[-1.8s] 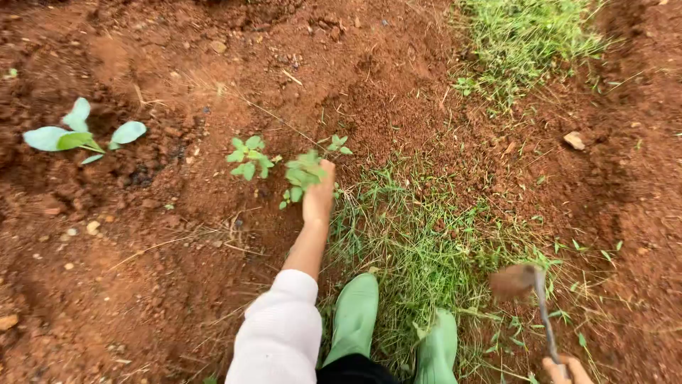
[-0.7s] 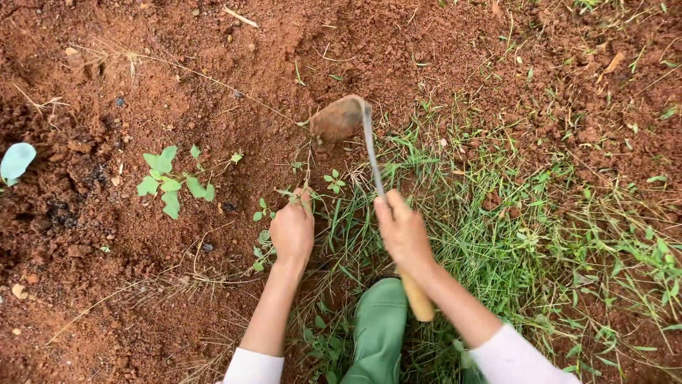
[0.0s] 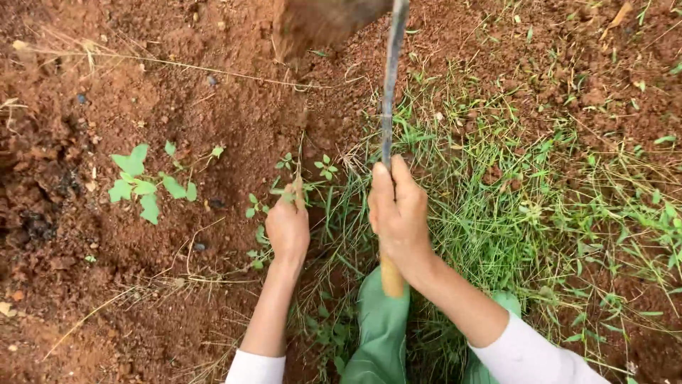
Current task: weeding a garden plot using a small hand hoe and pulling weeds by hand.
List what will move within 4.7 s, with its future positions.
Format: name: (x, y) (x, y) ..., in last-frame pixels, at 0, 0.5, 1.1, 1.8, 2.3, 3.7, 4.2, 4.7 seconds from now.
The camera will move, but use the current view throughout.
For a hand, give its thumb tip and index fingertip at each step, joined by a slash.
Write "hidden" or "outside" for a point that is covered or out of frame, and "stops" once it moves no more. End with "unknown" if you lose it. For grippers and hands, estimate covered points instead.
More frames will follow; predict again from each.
small hand hoe with wooden handle: (389, 96) (385, 118) (379, 161) (420, 179) (405, 193) (352, 115) (336, 133) (380, 169)
bunch of leafy weeds with roots: (290, 194) (281, 206) (277, 236) (280, 242) (312, 231) (227, 241) (255, 293) (217, 218)
left hand: (296, 190)/(295, 198) (295, 200)/(295, 203) (291, 235)/(297, 245) (290, 212)/(275, 240) (284, 184)/(302, 191) (215, 220)/(228, 224) (245, 283)/(254, 277) (226, 192)/(201, 206)
right hand: (369, 174)/(370, 192) (368, 192)/(363, 204) (380, 217)/(380, 231) (420, 242)/(422, 256) (412, 247)/(414, 261) (330, 209)/(323, 221) (332, 212)/(327, 227) (383, 233)/(380, 245)

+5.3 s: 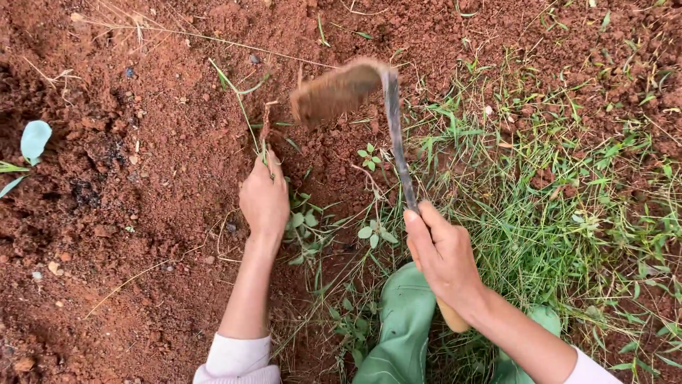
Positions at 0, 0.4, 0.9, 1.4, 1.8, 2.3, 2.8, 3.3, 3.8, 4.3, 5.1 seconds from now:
small hand hoe with wooden handle: (399, 149) (337, 160) (342, 157) (332, 161) (545, 185) (508, 223) (506, 166) (508, 187) (463, 164) (391, 167) (557, 174)
bunch of leafy weeds with roots: (282, 197) (283, 199) (285, 205) (305, 229) (297, 264) (319, 257) (349, 265) (390, 188) (372, 221) (355, 248) (380, 225)
left hand: (270, 155)/(276, 171) (270, 162)/(275, 169) (272, 164)/(278, 175) (303, 221)/(304, 220) (276, 202)/(285, 218) (282, 214)/(295, 224) (322, 217)/(337, 220) (330, 150)/(360, 150) (332, 179)/(346, 188) (338, 208)/(350, 220) (350, 155)/(388, 172)
right hand: (408, 220)/(412, 237) (345, 205)/(341, 223) (356, 210)/(353, 228) (347, 213)/(346, 227) (532, 269)/(518, 283) (503, 286)/(492, 299) (489, 257)/(475, 271) (494, 258)/(482, 272) (458, 228)/(451, 247) (410, 222)/(415, 242) (538, 235)/(522, 254)

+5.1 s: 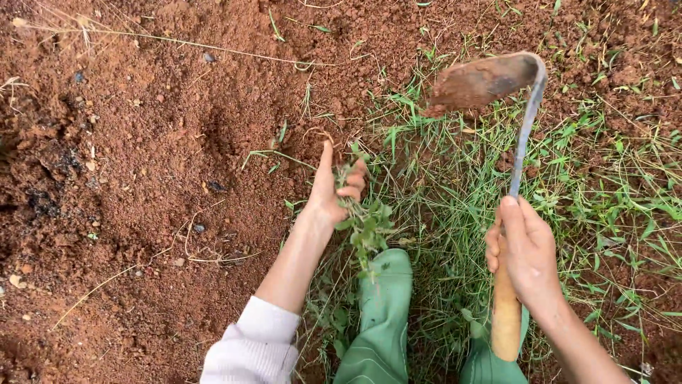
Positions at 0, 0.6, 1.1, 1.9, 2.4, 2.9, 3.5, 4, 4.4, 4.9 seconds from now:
small hand hoe with wooden handle: (522, 144) (464, 170) (432, 194) (656, 235) (650, 254) (573, 213) (651, 189) outside stops
bunch of leafy weeds with roots: (360, 208) (353, 208) (309, 266) (341, 185) (348, 190) (372, 218) (331, 293) (317, 241) (506, 235) outside
left hand: (327, 140)/(364, 155) (342, 172)/(352, 174) (297, 226)/(303, 221) (364, 157)/(367, 149) (378, 192)/(375, 163) (410, 223)/(407, 225) (328, 284)/(331, 272) (283, 204)/(275, 195) (509, 300)/(474, 190) (443, 215)/(459, 207)
right hand: (508, 202)/(495, 222) (449, 222)/(443, 240) (442, 244)/(437, 259) (593, 279)/(571, 291) (578, 287)/(558, 299) (520, 260)/(506, 279) (597, 241)/(578, 254) (547, 273)/(590, 220) (463, 269)/(472, 210) outside

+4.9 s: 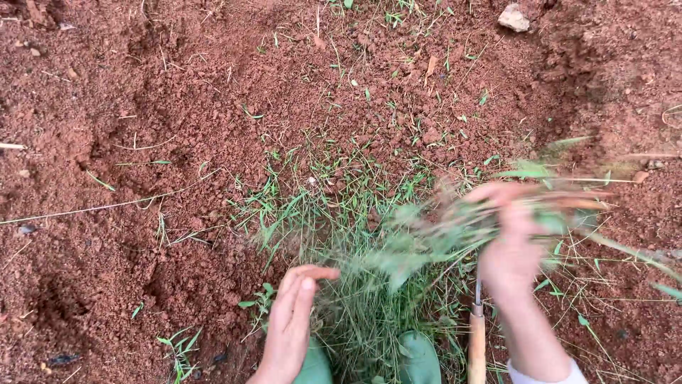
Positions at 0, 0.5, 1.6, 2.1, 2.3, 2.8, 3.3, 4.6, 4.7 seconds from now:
small hand hoe with wooden handle: (477, 293) (477, 293) (477, 293) (477, 293) (477, 293) (445, 254) (385, 209) (267, 172) (291, 150)
bunch of leafy weeds with roots: (474, 226) (425, 278) (451, 73) (357, 9) (357, 9) hidden hidden hidden hidden
small green grass tuft: hidden hidden hidden (266, 207) (266, 207) (266, 207) (284, 209) hidden hidden
left hand: (313, 285)/(331, 271) (302, 245)/(368, 246) (315, 316)/(318, 301) (325, 297)/(332, 285) (210, 236)/(199, 219) (276, 206)/(266, 164) (283, 205)/(286, 201) (275, 319)/(270, 305) (274, 315)/(269, 302)
right hand: (512, 194)/(488, 200) (455, 273)/(431, 268) (422, 49)/(439, 56) (479, 226)/(485, 221) (488, 303)/(502, 302) (477, 302)/(478, 300) (476, 278)/(467, 288) (359, 220)/(352, 244) (345, 202)/(338, 224)

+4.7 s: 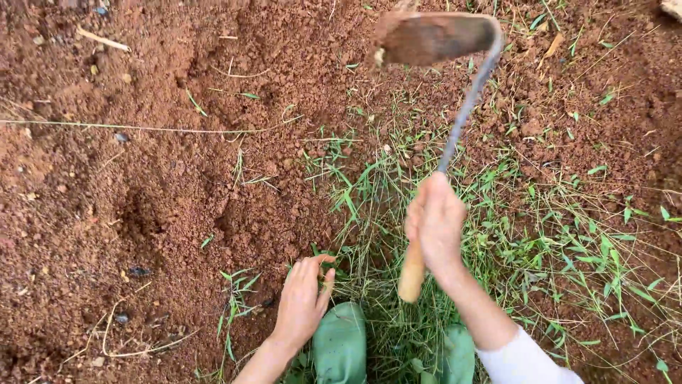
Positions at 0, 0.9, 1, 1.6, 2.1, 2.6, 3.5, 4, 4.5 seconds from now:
small hand hoe with wooden handle: (460, 123) (421, 164) (425, 127) (426, 248) (465, 188) (298, 163) (519, 122) (449, 101) (481, 130)
long thin dry grass stalk: (139, 128) (139, 128) (139, 128) (139, 128) (166, 161) hidden hidden hidden hidden
left hand: (332, 273)/(328, 260) (348, 293)/(332, 252) (346, 291)/(332, 255) (267, 171)/(232, 138) (273, 220)/(290, 203) (354, 340)/(369, 328) (355, 339)/(370, 330) (356, 330)/(371, 322) (356, 322)/(371, 310)
right hand: (436, 178)/(420, 200) (422, 219)/(416, 244) (418, 189)/(408, 210) (443, 300)/(443, 322) (457, 248)/(444, 265) (319, 199)/(322, 227) (489, 186)/(469, 210) (444, 155)/(429, 185) (468, 188)/(454, 217)

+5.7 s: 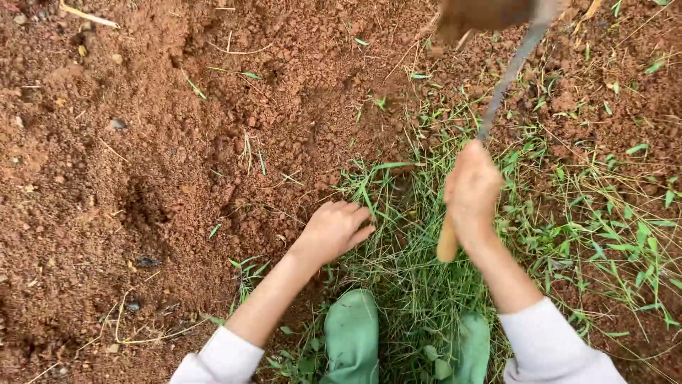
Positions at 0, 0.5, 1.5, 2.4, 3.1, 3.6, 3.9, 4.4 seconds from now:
small hand hoe with wooden handle: (503, 87) (457, 90) (540, 108) (605, 221) stops
clump of long green grass: (371, 183) (371, 183) (371, 183) (379, 175) (306, 134) (360, 153) (367, 154) (661, 145)
left hand: (372, 229)/(364, 217) (358, 215)/(340, 200) (337, 221)/(324, 208) (367, 160)/(373, 167) (275, 136)/(294, 147) (367, 279)/(384, 240) (348, 279)/(359, 255) (360, 265)/(362, 252)
right hand: (472, 146)/(457, 169) (431, 151)/(419, 171) (501, 166)/(481, 185) (513, 230)/(523, 223) (399, 117)/(408, 83) (343, 188)/(384, 127) (373, 160)/(381, 155) (667, 147)/(639, 150)

